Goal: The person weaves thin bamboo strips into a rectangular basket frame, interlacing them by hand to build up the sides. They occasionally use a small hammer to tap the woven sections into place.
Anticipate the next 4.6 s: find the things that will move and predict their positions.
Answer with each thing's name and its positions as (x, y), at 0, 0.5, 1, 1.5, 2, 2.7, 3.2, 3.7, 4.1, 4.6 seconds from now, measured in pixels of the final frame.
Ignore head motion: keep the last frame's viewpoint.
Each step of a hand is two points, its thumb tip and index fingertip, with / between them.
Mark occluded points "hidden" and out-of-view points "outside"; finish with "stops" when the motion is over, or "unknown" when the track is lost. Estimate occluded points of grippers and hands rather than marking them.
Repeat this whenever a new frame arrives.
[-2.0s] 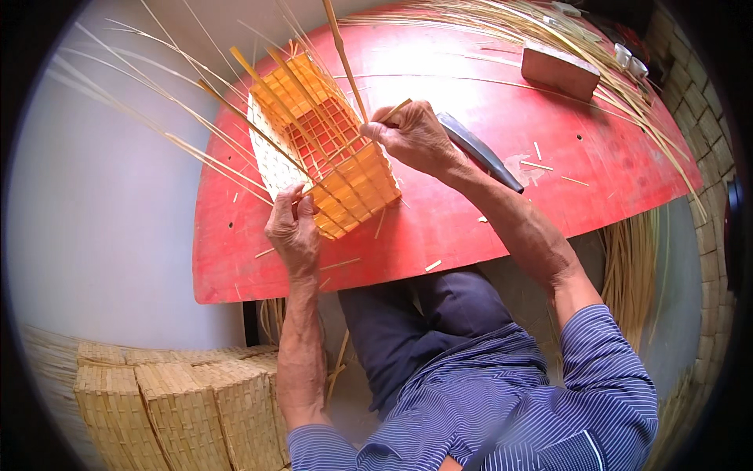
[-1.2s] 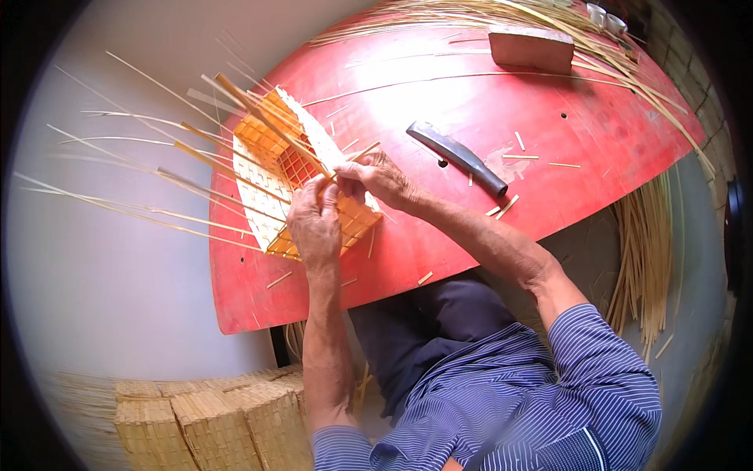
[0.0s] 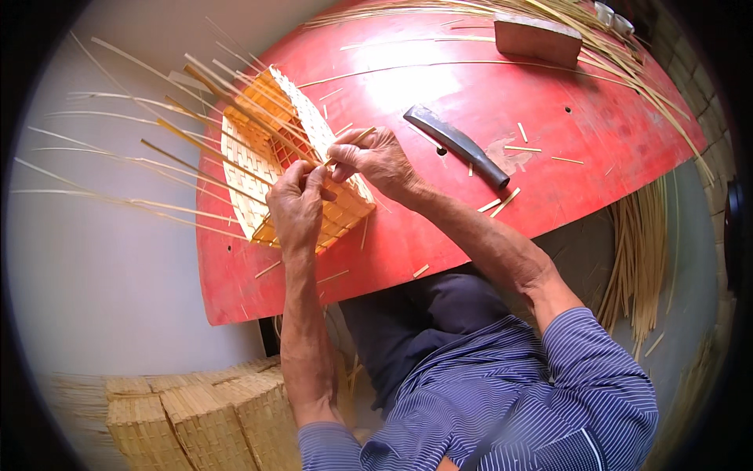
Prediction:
woven rectangular bamboo basket: (292, 162) (280, 166) (282, 165) (269, 174) (275, 176) (273, 175) (280, 168) (285, 172) (282, 161) (288, 153)
left hand: (320, 165)/(323, 173) (319, 171)/(323, 168) (318, 172)/(321, 171) (326, 193)/(304, 176) (269, 201)/(278, 199) (283, 207)/(274, 199) (288, 211)/(278, 198) (285, 210)/(285, 201) (317, 193)/(300, 174) (317, 171)/(316, 175)
right hand: (333, 148)/(328, 156) (321, 198)/(322, 179) (338, 136)/(335, 149) (319, 136)/(311, 109) (232, 161)/(237, 152) (229, 145)/(233, 154) (315, 119)/(319, 130) (336, 126)/(330, 129) (341, 132)/(334, 141) (333, 156)/(326, 163)

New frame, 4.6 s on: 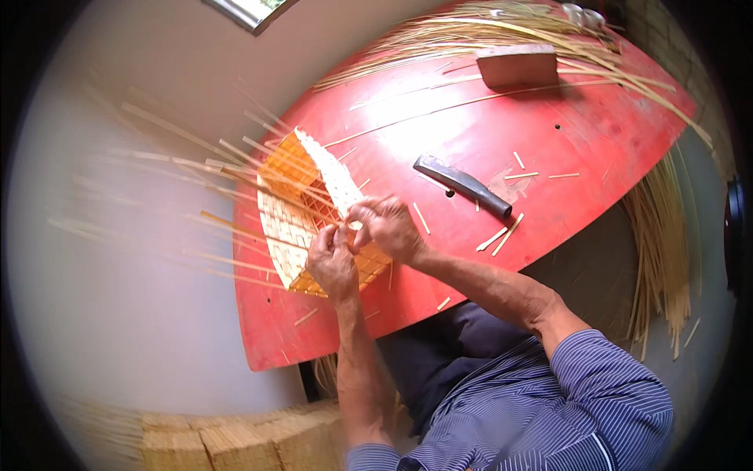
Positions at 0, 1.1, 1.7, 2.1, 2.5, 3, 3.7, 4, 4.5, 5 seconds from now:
woven rectangular bamboo basket: (315, 212) (333, 200) (331, 201) (325, 203) (317, 206) (305, 219) (300, 230) (301, 229) stops
left hand: (342, 226)/(341, 229) (335, 238)/(336, 240) (340, 242)/(343, 239) (344, 235)/(345, 238) (343, 234)/(345, 229) (344, 236)/(337, 228) (325, 240)/(317, 234) (328, 244)/(315, 240) (327, 245)/(323, 239) (328, 244)/(318, 230)
right hand: (353, 211)/(348, 218) (344, 211)/(342, 218) (340, 250)/(343, 244) (356, 244)/(355, 232) (350, 238)/(350, 231) (354, 228)/(355, 221) (282, 209)/(281, 208) (300, 225)/(298, 226) (352, 201)/(357, 205) (352, 208)/(354, 216)

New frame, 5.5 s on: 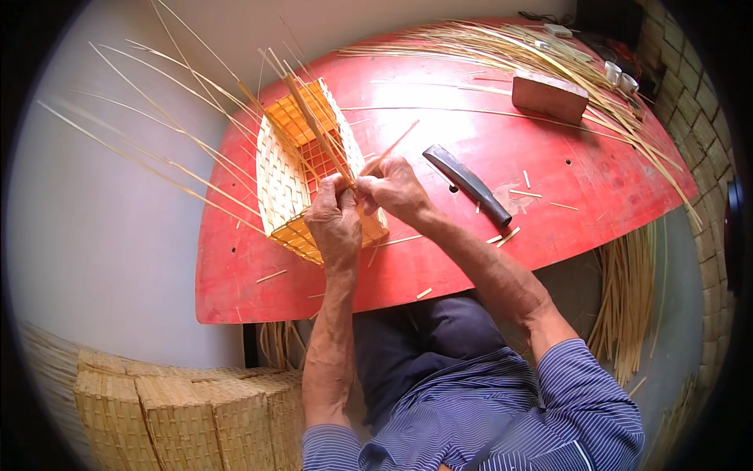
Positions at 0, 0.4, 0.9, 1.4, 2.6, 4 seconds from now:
woven rectangular bamboo basket: (315, 168) (313, 171) (303, 179) (298, 184) stops
left hand: (348, 187)/(347, 180) (344, 182)/(333, 159) (312, 211)/(311, 210) (305, 223)/(312, 214) (306, 206)/(307, 199) (310, 205)/(300, 195)
right hand: (358, 183)/(358, 193) (359, 179)/(361, 182) (355, 175)/(360, 176) (317, 218)/(320, 214) (324, 217)/(324, 216) (352, 183)/(348, 169)

